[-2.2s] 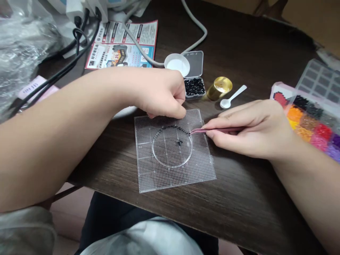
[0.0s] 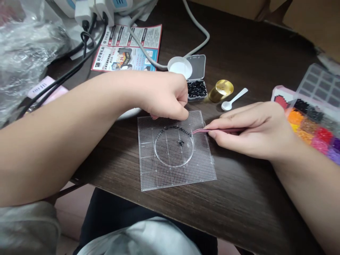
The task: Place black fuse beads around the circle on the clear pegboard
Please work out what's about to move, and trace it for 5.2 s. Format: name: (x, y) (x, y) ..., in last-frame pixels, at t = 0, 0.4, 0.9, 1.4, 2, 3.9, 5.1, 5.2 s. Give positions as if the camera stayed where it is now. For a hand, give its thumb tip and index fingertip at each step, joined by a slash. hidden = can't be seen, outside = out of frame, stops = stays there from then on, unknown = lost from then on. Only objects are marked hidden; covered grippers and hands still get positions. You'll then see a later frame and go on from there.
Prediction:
pink tweezers: (215, 130) (216, 131) (205, 143) (207, 140) (208, 139) (206, 141) (183, 146) (184, 147)
left hand: (176, 122)/(165, 114) (175, 123)/(164, 112) (177, 124)/(167, 112) (176, 121)/(167, 113) (174, 114)/(169, 117) (174, 116)/(171, 119) (177, 122)/(171, 122) (178, 121)/(172, 122)
right hand: (205, 134)/(197, 135) (204, 133)/(195, 136) (199, 144)/(188, 152) (200, 141)/(188, 151) (200, 141)/(189, 147) (200, 142)/(190, 149) (177, 143)/(165, 153) (178, 142)/(166, 153)

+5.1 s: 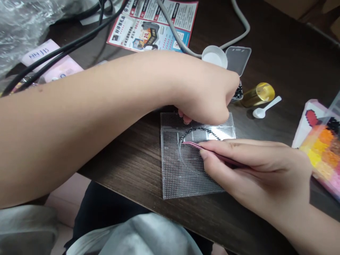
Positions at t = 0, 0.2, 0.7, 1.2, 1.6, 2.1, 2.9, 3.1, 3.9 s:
pink tweezers: (212, 152) (213, 153) (215, 152) (230, 147) (244, 143) (229, 160) (214, 152) (214, 153) (254, 140)
left hand: (201, 122)/(201, 122) (202, 122)/(202, 123) (203, 119)/(199, 128) (201, 117)/(197, 127) (199, 112)/(201, 123) (198, 116)/(196, 125) (205, 120)/(203, 120) (205, 121)/(204, 125) (199, 118)/(202, 118)

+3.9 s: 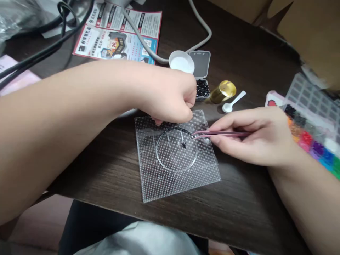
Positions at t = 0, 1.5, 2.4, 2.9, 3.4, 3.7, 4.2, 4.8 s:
pink tweezers: (221, 134) (196, 149) (179, 143) (182, 145) (189, 131) (189, 129) (187, 120) (209, 107)
clear square pegboard: (176, 152) (176, 152) (176, 152) (176, 152) (175, 153) (171, 151) (166, 148) (166, 145)
left hand: (174, 119)/(172, 119) (176, 117)/(172, 119) (171, 123)/(171, 114) (172, 123)/(171, 117) (174, 124)/(170, 109) (174, 123)/(168, 108) (167, 118)/(151, 101) (159, 112)/(139, 96)
right hand: (204, 135)/(205, 136) (186, 149)/(180, 153) (175, 147)/(168, 149) (177, 150)/(169, 150) (177, 138)/(184, 135) (174, 137)/(185, 133) (180, 125)/(188, 129) (200, 109)/(202, 116)

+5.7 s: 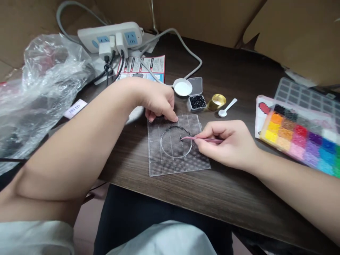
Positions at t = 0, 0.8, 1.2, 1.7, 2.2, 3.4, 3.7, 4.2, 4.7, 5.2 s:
pink tweezers: (202, 140) (202, 137) (201, 137) (202, 137) (196, 143) (193, 138) stops
left hand: (174, 125)/(162, 118) (173, 119)/(161, 117) (174, 119)/(161, 117) (176, 124)/(161, 118) (180, 124)/(166, 120) (180, 120)/(170, 119) stops
right hand: (194, 143)/(197, 147) (194, 139)/(195, 143) (193, 140)/(195, 145) (192, 139)/(195, 143) (187, 143)/(191, 149) (191, 138)/(189, 146) (189, 140)/(187, 149) stops

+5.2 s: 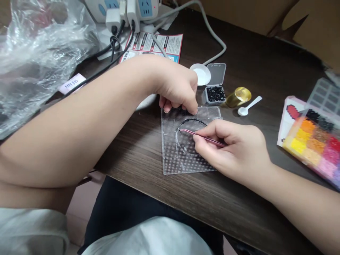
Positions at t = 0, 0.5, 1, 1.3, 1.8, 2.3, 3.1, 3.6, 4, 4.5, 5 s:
pink tweezers: (203, 138) (204, 137) (202, 140) (202, 139) (201, 139) (200, 139) (218, 135) (228, 134) stops
right hand: (199, 137)/(194, 145) (200, 137)/(195, 146) (199, 139)/(195, 149) (200, 138)/(195, 149) (199, 138)/(195, 148) (196, 137)/(192, 146) (209, 133)/(208, 140) (215, 137)/(221, 143) (214, 136)/(218, 141) (208, 135)/(218, 142) (210, 136)/(215, 142)

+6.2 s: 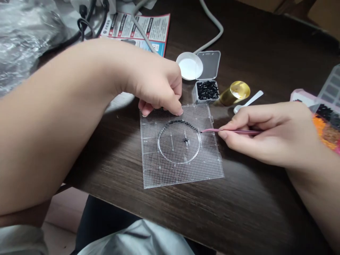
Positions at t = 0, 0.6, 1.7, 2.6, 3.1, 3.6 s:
pink tweezers: (229, 131) (229, 132) (229, 129) (219, 138) (221, 138) (204, 150)
left hand: (173, 112)/(157, 110) (174, 114)/(156, 111) (179, 113)/(163, 111) (181, 113)/(165, 113) (180, 116)/(164, 113) (185, 114)/(169, 117)
right hand: (209, 135)/(221, 141) (212, 134)/(219, 142) (204, 135)/(221, 136) (200, 143)/(213, 147) (200, 140)/(216, 147) (195, 147)/(199, 160)

